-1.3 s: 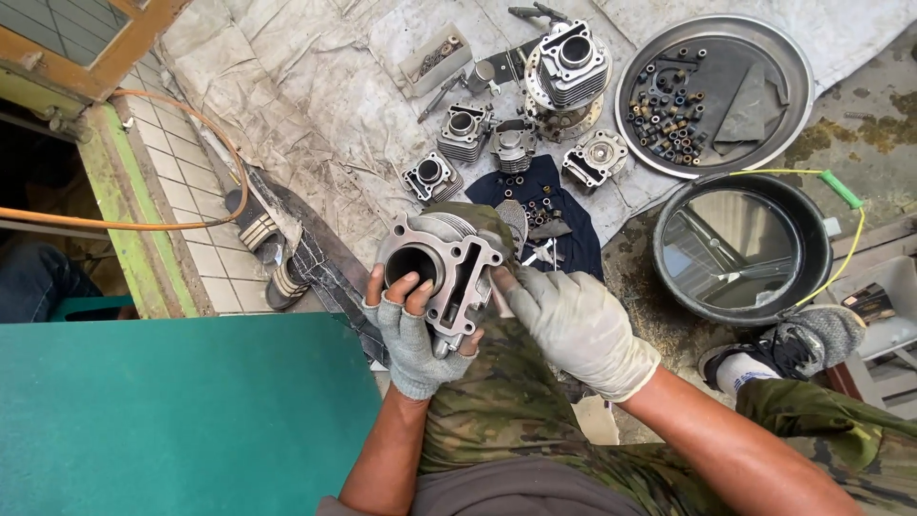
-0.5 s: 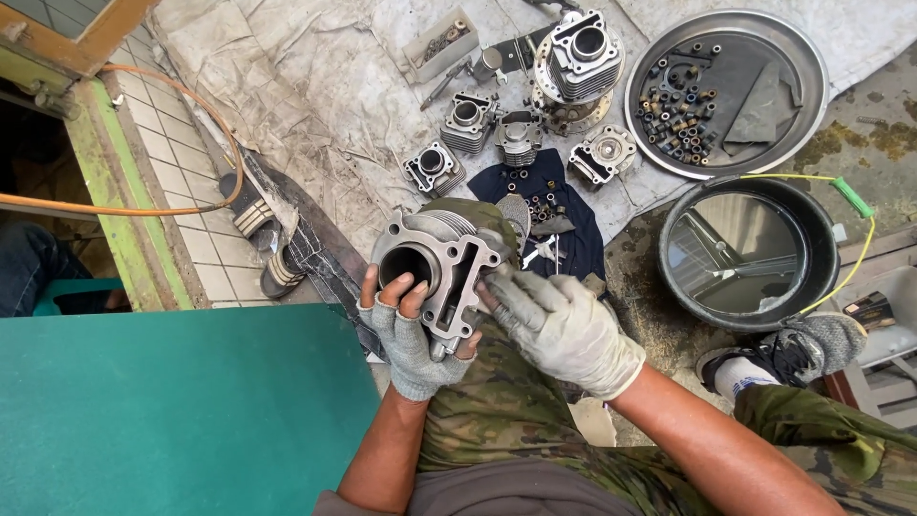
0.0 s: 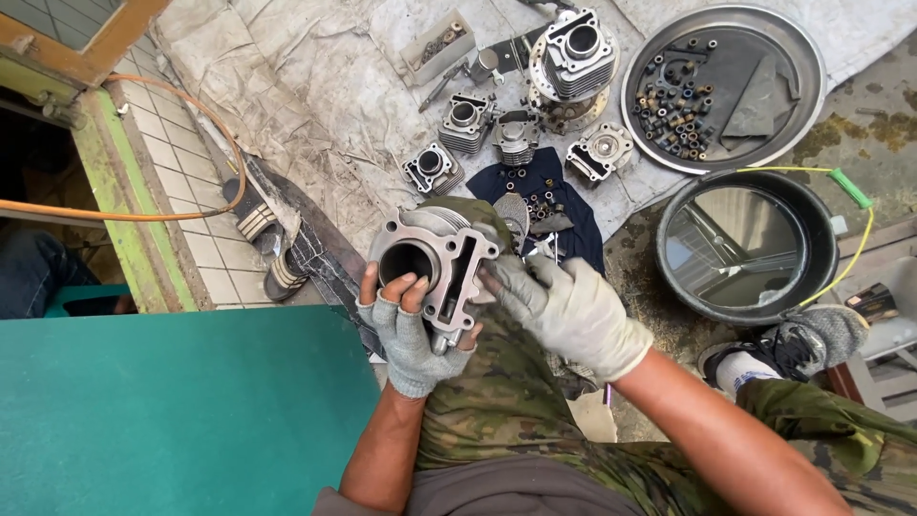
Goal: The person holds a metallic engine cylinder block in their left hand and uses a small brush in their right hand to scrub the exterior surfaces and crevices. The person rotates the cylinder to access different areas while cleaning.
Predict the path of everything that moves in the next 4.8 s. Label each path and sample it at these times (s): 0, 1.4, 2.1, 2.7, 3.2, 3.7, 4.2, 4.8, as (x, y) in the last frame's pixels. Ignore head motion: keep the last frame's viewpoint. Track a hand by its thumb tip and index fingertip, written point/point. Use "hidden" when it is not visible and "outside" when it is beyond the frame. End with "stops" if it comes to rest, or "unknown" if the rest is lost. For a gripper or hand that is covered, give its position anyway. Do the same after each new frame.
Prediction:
small brown folded abrasive scrubber: (486, 278) (483, 324) (486, 312) (483, 321) (478, 317) (481, 317) (465, 316) (501, 289)
left hand: (482, 325)/(423, 280) (483, 330)/(431, 291) (481, 330)/(426, 288) (485, 331)/(427, 288) (484, 322)/(425, 292) (484, 332)/(428, 298) (461, 337)/(395, 291) (447, 336)/(379, 284)
right hand: (529, 293)/(482, 276) (491, 324)/(472, 323) (511, 329)/(475, 313) (494, 326)/(477, 317) (496, 324)/(471, 314) (506, 327)/(478, 315) (495, 330)/(472, 327) (507, 305)/(491, 294)

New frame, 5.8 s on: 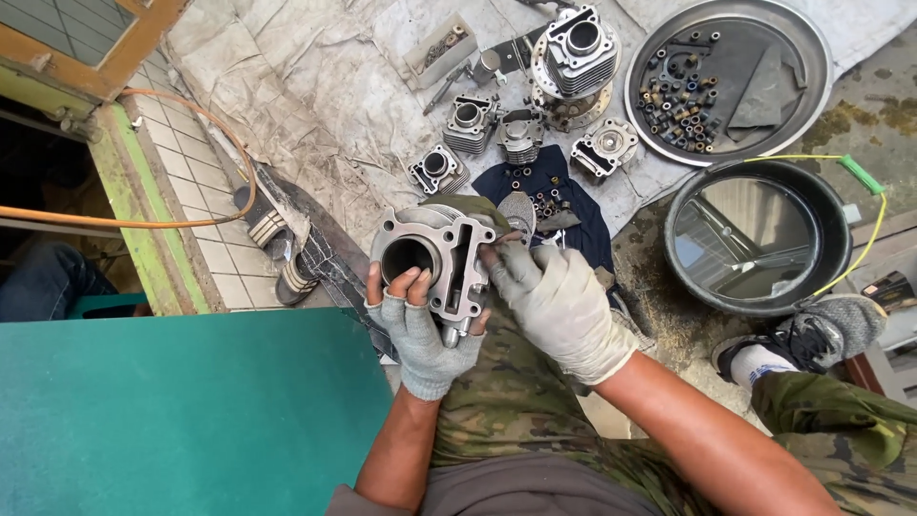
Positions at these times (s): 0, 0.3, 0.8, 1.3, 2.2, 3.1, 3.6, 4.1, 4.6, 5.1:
silver finned engine cylinder block: (433, 268) (441, 269) (441, 270) (443, 267) (440, 268) (444, 274) stops
small brown folded abrasive scrubber: (502, 245) (510, 247) (515, 256) (511, 245) (494, 283) (486, 317) (486, 314) (490, 309) (482, 322) (465, 324)
left hand: (488, 310)/(426, 274) (494, 310)/(438, 275) (490, 315)/(431, 276) (493, 313)/(435, 276) (488, 317)/(430, 274) (488, 320)/(432, 284) (488, 308)/(436, 278) (490, 307)/(438, 279) (476, 335)/(432, 272) (464, 262)/(422, 215)
right hand: (516, 269)/(490, 251) (526, 269)/(496, 249) (529, 271)/(508, 256) (506, 261)/(491, 247) (512, 304)/(489, 285) (488, 320)/(471, 316) (488, 316)/(472, 307) (492, 310)/(481, 311) (507, 325)/(479, 313) (475, 334)/(463, 327)

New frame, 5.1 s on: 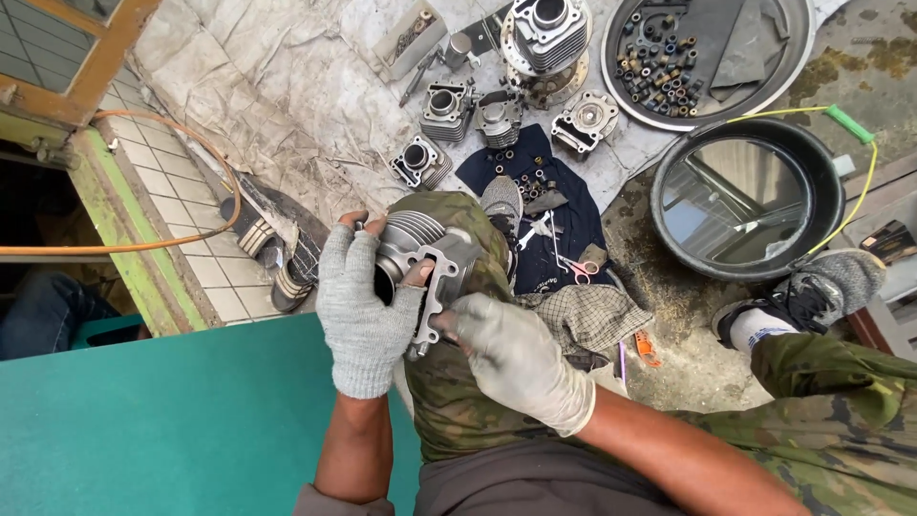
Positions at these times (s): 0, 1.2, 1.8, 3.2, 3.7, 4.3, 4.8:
silver finned engine cylinder block: (417, 277) (398, 274) (406, 271) (399, 282) (390, 280) (396, 285) (406, 285)
small brown folded abrasive scrubber: (441, 324) (418, 316) (432, 274) (430, 332) (430, 323) (438, 327) (449, 326)
left hand: (430, 261)/(381, 218) (356, 252)/(353, 219) (372, 242)/(359, 212) (371, 267)/(358, 233) (364, 266)/(351, 231) (370, 271)/(360, 240) (382, 274)/(371, 245)
right hand: (452, 333)/(440, 327) (439, 331)/(414, 312) (445, 290)/(427, 271) (451, 340)/(419, 329) (465, 343)/(428, 318) (455, 347)/(447, 296) (487, 334)/(455, 304)

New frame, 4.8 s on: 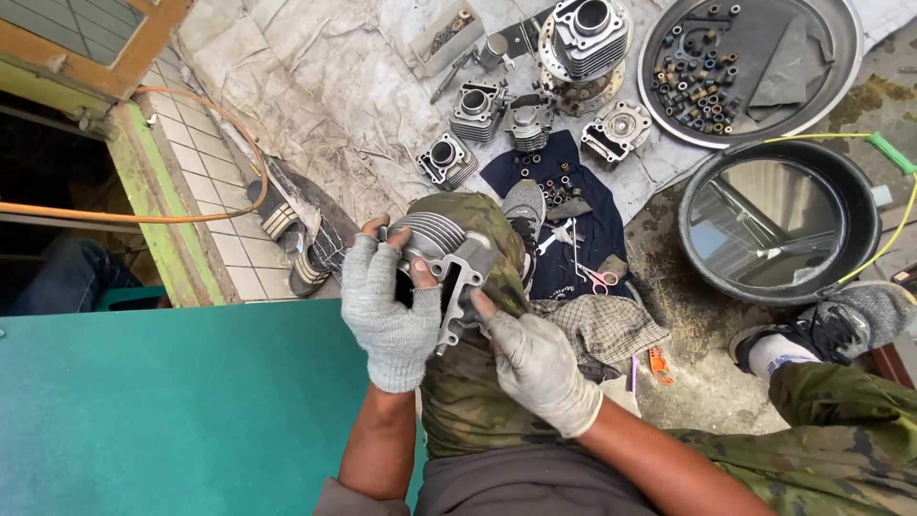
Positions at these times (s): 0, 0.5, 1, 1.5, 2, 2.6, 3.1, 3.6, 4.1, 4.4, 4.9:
silver finned engine cylinder block: (436, 274) (428, 272) (435, 271) (440, 271) (436, 272) (431, 267) (430, 265) (446, 233) (438, 242) (433, 251) (436, 250)
small brown folded abrasive scrubber: (471, 320) (464, 320) (472, 315) (476, 315) (467, 330) (482, 311) (473, 303) (501, 235) (480, 272) (469, 294) (494, 257)
left hand: (413, 261)/(404, 231) (402, 256)/(398, 226) (415, 255)/(408, 229) (419, 254)/(412, 225) (412, 251)/(407, 221) (428, 244)/(415, 213) (418, 231)/(409, 202) (451, 194)/(443, 166) (434, 201)/(429, 175) (427, 216)/(427, 190) (432, 211)/(428, 182)
right hand: (507, 332)/(480, 297) (505, 341)/(474, 302) (505, 345)/(477, 294) (483, 340)/(483, 299) (483, 347)/(480, 289) (512, 323)/(480, 298) (518, 315)/(475, 292) (551, 261)/(504, 221) (511, 301)/(484, 260) (483, 314)/(478, 261) (502, 282)/(469, 262)

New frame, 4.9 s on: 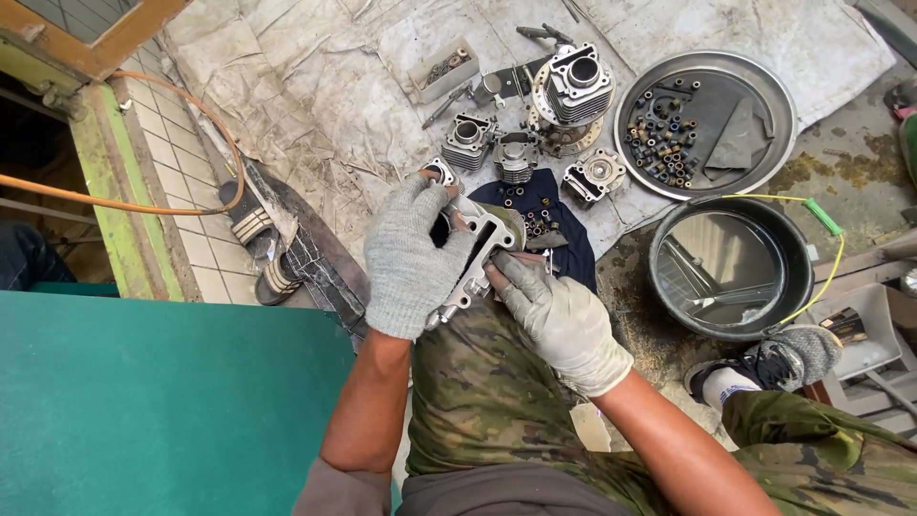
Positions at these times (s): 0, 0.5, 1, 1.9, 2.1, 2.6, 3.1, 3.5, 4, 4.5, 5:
small brown folded abrasive scrubber: (513, 267) (513, 288) (506, 282) (511, 269) (511, 272) (501, 291) (509, 297) (507, 283) (511, 271) (492, 281) (502, 278)
right hand: (518, 290)/(489, 269) (517, 301)/(497, 292) (506, 286)/(492, 273) (512, 275)/(506, 252) (513, 276)/(508, 253) (507, 299)/(498, 272) (520, 301)/(511, 281) (518, 275)/(519, 280) (522, 270)/(509, 257) (514, 309)/(496, 280) (517, 289)/(498, 271)

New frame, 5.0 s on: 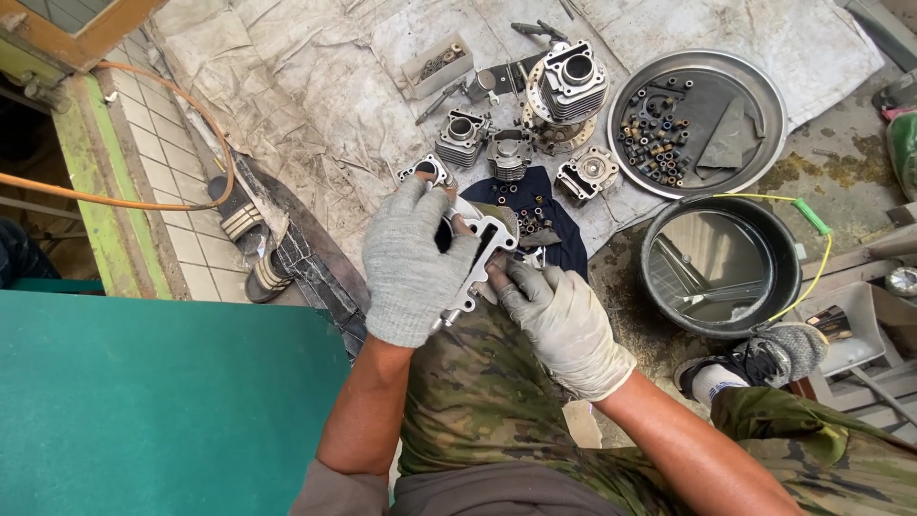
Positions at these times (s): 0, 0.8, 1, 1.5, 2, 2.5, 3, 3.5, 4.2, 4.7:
small brown folded abrasive scrubber: (496, 278) (501, 272) (508, 264) (500, 275) (502, 274) (502, 281) (486, 316) (510, 276) (505, 286) (502, 302)
right hand: (511, 289)/(491, 271) (503, 289)/(490, 268) (505, 288)/(498, 258) (501, 288)/(494, 264) (500, 295)/(495, 262) (495, 304)/(498, 272) (497, 321)/(483, 291) (516, 284)/(508, 260) (521, 302)/(503, 279) (502, 313)/(502, 288)

